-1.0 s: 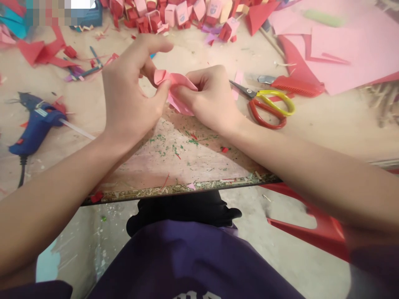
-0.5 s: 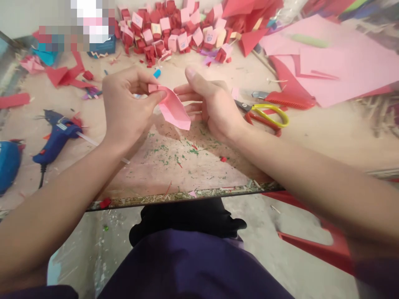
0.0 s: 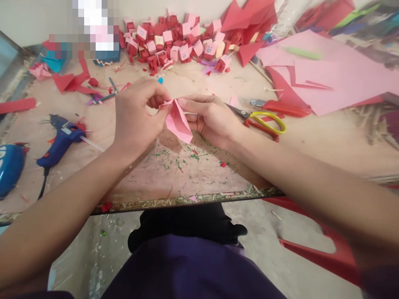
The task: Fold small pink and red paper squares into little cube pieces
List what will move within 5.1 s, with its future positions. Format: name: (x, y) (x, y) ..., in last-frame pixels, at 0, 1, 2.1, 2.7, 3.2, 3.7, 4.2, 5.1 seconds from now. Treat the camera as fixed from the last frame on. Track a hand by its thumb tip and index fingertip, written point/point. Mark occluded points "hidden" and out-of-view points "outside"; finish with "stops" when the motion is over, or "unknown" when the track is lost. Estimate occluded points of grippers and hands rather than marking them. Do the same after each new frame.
small folded pink paper piece: (178, 120) (179, 123) (185, 121) (183, 120) (179, 121) (181, 121) (178, 124) (177, 129)
left hand: (175, 102)/(168, 106) (176, 107)/(176, 108) (178, 109)/(177, 110) (175, 113)/(169, 127) (173, 118)/(170, 129) (176, 106)/(173, 110) (171, 111)/(174, 118) unknown
right hand: (174, 100)/(180, 102) (175, 104)/(182, 106) (173, 103)/(180, 109) (178, 101)/(181, 102) (177, 99)/(179, 102) (175, 102)/(180, 101) (172, 107)/(171, 99) (170, 115)/(171, 113)

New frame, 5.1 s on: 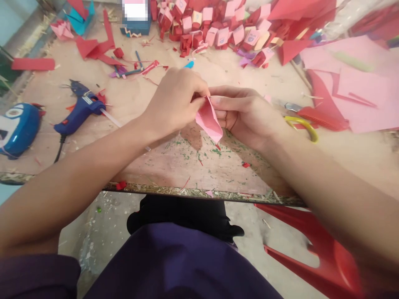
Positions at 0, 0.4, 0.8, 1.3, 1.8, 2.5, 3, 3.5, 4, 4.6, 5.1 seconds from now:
small folded pink paper piece: (209, 120) (210, 119) (214, 95) (219, 74) (218, 81) (221, 76) (222, 78) (217, 84) (225, 91) (224, 93) (214, 80)
right hand: (205, 102)/(206, 100) (205, 99)/(201, 98) (213, 88)/(208, 85) (218, 86)/(223, 70) (222, 89)/(222, 83) (227, 84)/(225, 82) (223, 83)/(224, 82) (222, 86)/(223, 85) (221, 87)/(223, 76) (220, 87)/(223, 78) (227, 80)/(230, 82)

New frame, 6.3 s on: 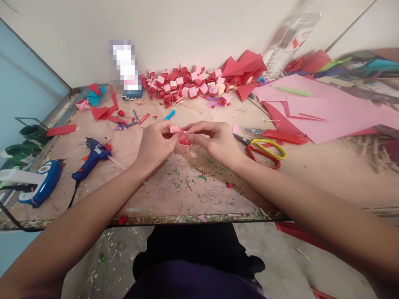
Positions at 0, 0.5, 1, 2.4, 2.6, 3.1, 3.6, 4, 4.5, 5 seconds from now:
small folded pink paper piece: (182, 135) (187, 133) (188, 132) (190, 134) (188, 137) (186, 134) (186, 139) (186, 141) (185, 143) (189, 133)
left hand: (179, 134)/(181, 138) (185, 130)/(185, 134) (190, 133)/(187, 134) (194, 136)/(188, 136) (195, 137)/(191, 141) (186, 131)/(187, 137) (182, 136)/(186, 137) (178, 137)/(185, 139) (177, 137)/(184, 141) (182, 129)/(183, 131)
right hand: (186, 137)/(185, 138) (186, 136)/(186, 137) (185, 135)/(188, 137) (187, 133)/(196, 131) (186, 136)/(192, 132) (188, 133)/(190, 130) (185, 135)/(188, 134) (184, 137)/(187, 137) (183, 136)/(186, 138) (189, 128)/(192, 129)

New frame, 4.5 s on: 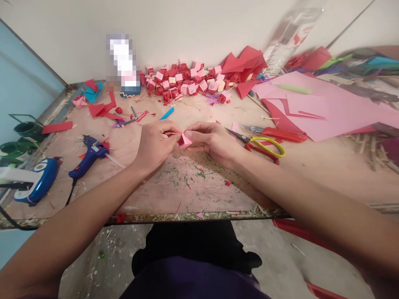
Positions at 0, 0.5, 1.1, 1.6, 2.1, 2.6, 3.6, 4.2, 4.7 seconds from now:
small folded pink paper piece: (184, 140) (188, 131) (189, 134) (186, 138) (185, 140) (183, 138) (183, 138) (183, 136) (182, 139)
left hand: (175, 134)/(183, 139) (181, 126)/(182, 129) (182, 130)/(185, 136) (181, 134)/(181, 132) (177, 135)/(184, 137) (174, 131)/(181, 139) (173, 131)/(183, 136) (174, 133)/(182, 137) (175, 138)/(181, 144)
right hand: (182, 133)/(185, 135) (188, 125)/(191, 126) (186, 127)/(191, 127) (184, 131)/(188, 132) (183, 134)/(186, 134) (181, 133)/(182, 133) (181, 134)/(182, 137) (182, 135)/(184, 134) (182, 136)/(188, 136)

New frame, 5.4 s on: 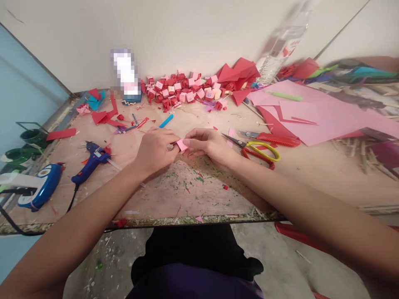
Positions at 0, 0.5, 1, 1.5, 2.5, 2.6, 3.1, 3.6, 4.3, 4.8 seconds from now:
small folded pink paper piece: (181, 145) (184, 142) (192, 131) (192, 133) (186, 137) (186, 137) (185, 138) (185, 139) (186, 137) (186, 140)
left hand: (179, 142)/(176, 152) (176, 140)/(178, 147) (168, 127)/(176, 123) (182, 136)/(185, 132) (186, 141)/(181, 153) (187, 143)/(183, 152) (190, 141)/(182, 152) (189, 144)/(179, 157) (180, 138)/(180, 140) (177, 142)/(180, 145)
right hand: (179, 142)/(185, 143) (183, 139)/(184, 136) (193, 130)/(191, 127) (195, 132)/(191, 126) (189, 138)/(185, 130) (188, 138)/(184, 130) (185, 138)/(182, 132) (183, 135)/(181, 133) (183, 133)/(184, 128) (183, 134)/(183, 130)

